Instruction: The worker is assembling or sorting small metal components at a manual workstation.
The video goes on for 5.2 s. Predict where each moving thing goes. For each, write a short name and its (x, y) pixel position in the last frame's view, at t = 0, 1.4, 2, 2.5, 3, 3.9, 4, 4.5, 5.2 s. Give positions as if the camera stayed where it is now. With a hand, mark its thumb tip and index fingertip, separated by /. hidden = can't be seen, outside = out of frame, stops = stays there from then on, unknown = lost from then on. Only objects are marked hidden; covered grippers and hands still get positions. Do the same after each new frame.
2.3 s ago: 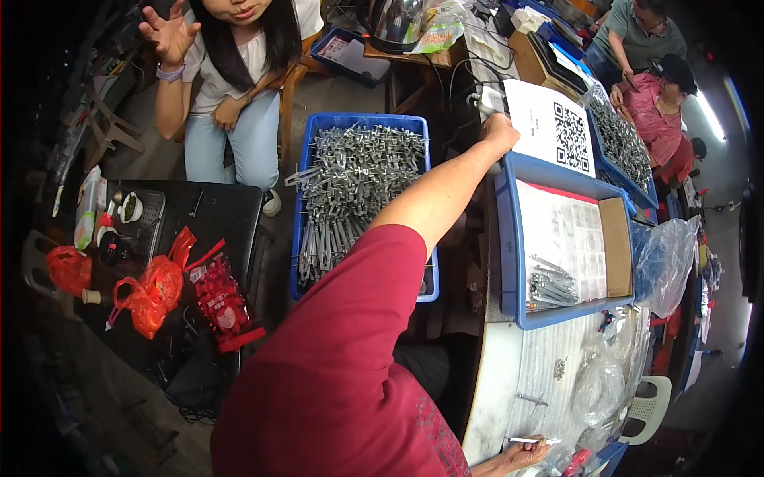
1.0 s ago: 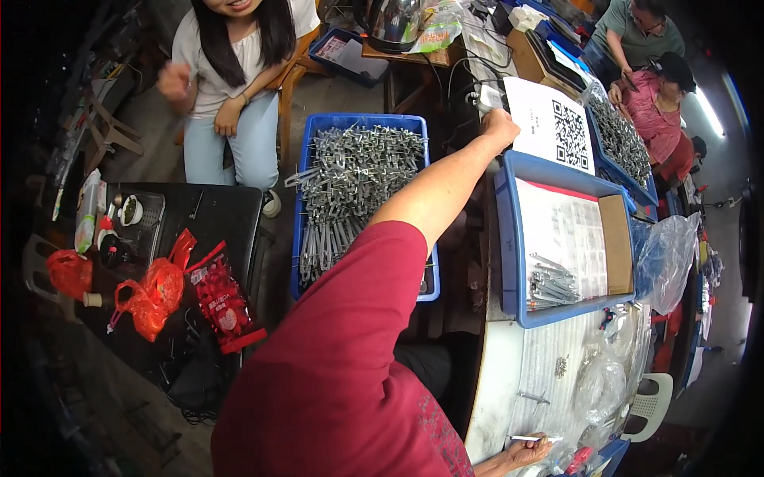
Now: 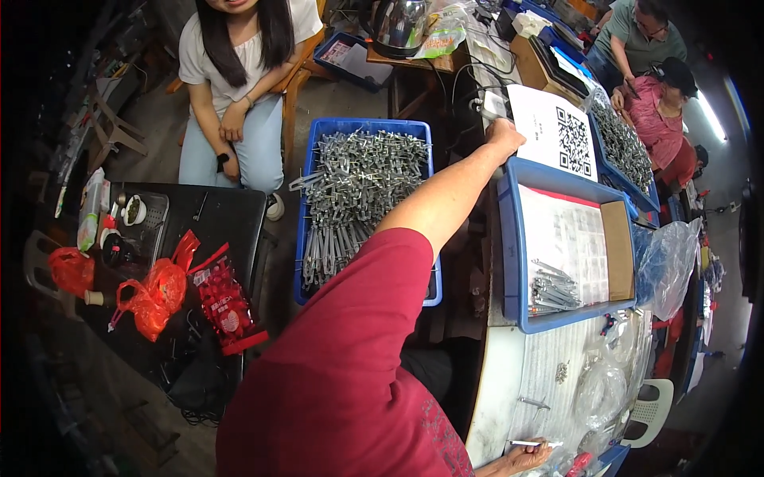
left hand: (521, 142)/(515, 139) (523, 137)/(523, 135) (519, 143)/(516, 140) (510, 141)/(505, 140) (513, 142)/(507, 143) (511, 130)/(503, 114) (511, 131)/(504, 115) (541, 204)/(547, 181) (501, 362)/(510, 355)

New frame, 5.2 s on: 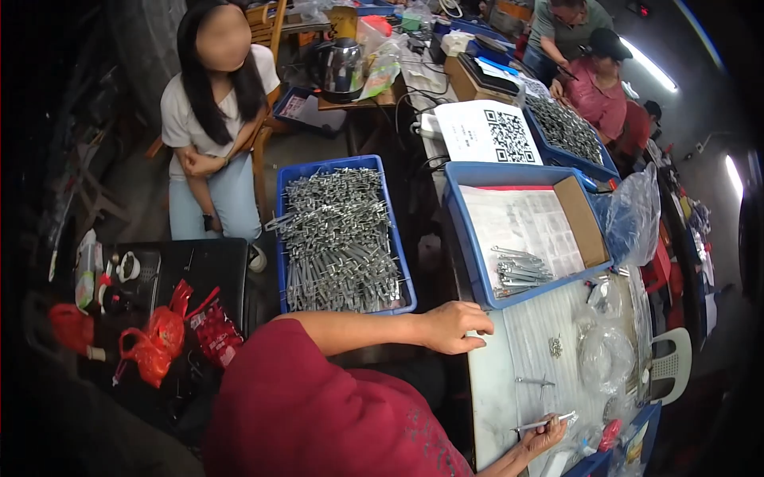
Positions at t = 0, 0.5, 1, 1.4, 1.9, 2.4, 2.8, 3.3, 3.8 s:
left hand: (481, 343)/(488, 333) (481, 350)/(485, 341) (480, 348)/(486, 337) (478, 346)/(482, 338) (476, 347)/(484, 338) (477, 354)/(486, 344) (486, 358)/(492, 348) (498, 365)/(505, 355) (494, 365)/(502, 356)

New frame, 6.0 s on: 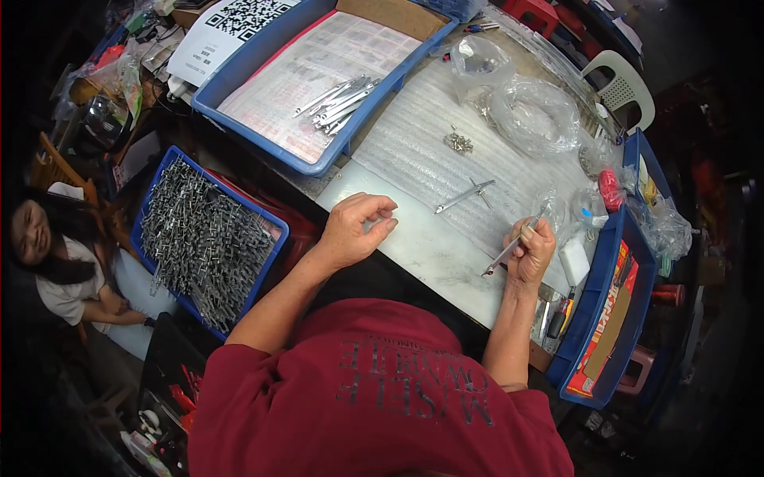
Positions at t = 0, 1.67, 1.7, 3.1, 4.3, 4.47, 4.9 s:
metal compass leg with threaded cross rod: (464, 197) (464, 197) (464, 197) (464, 197) (487, 199) (495, 207) (503, 215)

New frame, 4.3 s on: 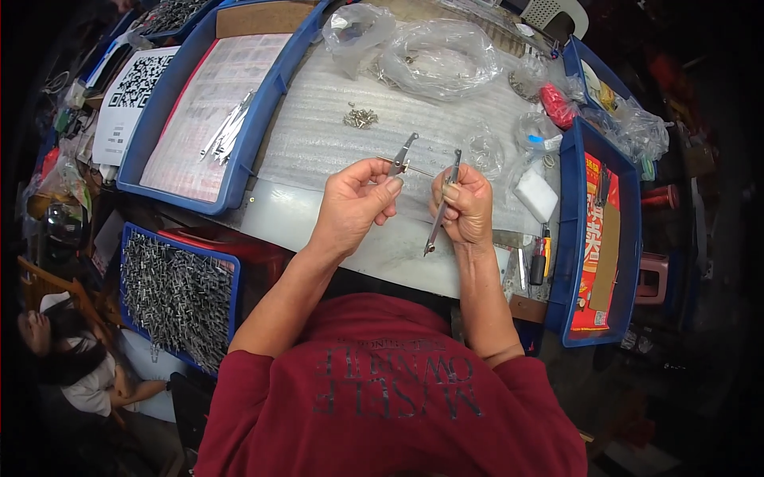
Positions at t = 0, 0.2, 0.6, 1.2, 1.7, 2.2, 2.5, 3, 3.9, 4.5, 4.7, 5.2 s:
flat metal compass leg: (444, 203) (446, 206) (446, 208) (441, 208) (439, 207) (439, 207) (448, 212) (465, 220) (460, 224) (453, 221) (451, 217) (443, 213)
metal compass leg with threaded cross rod: (394, 168) (403, 174) (413, 179) (410, 180) (409, 180) (407, 180) (410, 181) (415, 182) (432, 196) (427, 196) (425, 194) (416, 188)
left hand: (397, 183)/(400, 177) (405, 187)/(409, 180) (414, 194)/(415, 182) (410, 191)/(413, 179) stops

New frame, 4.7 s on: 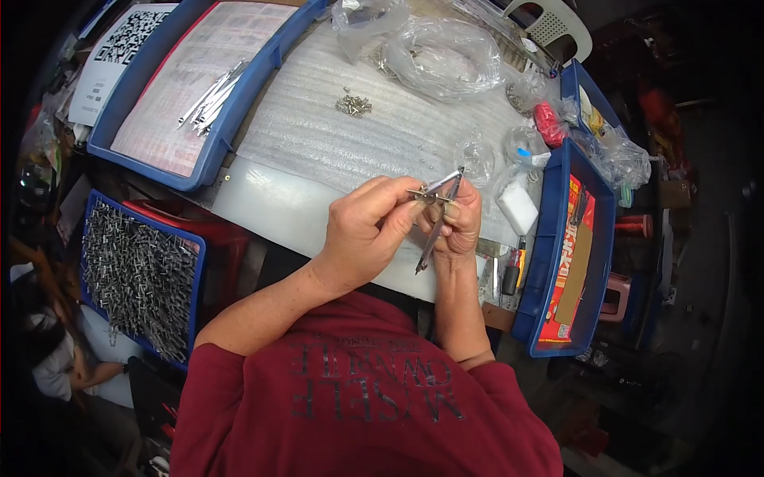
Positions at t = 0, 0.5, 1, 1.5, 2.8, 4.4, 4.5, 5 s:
flat metal compass leg: (441, 222) (432, 216) (420, 216) (418, 217) (412, 216) (408, 217) (408, 217) (398, 218)
metal compass leg with threaded cross rod: (420, 196) (410, 187) (393, 183) (390, 188) (387, 191) stops
left hand: (417, 210)/(419, 191) (406, 205)/(408, 189) (391, 195)/(395, 182) (389, 197)/(393, 187) (385, 195)/(387, 192) stops
right hand: (447, 206)/(445, 202) (439, 201)/(439, 196) (419, 204)/(426, 201) (418, 203)/(425, 202) (412, 203)/(418, 203) (407, 206)/(416, 205) stops

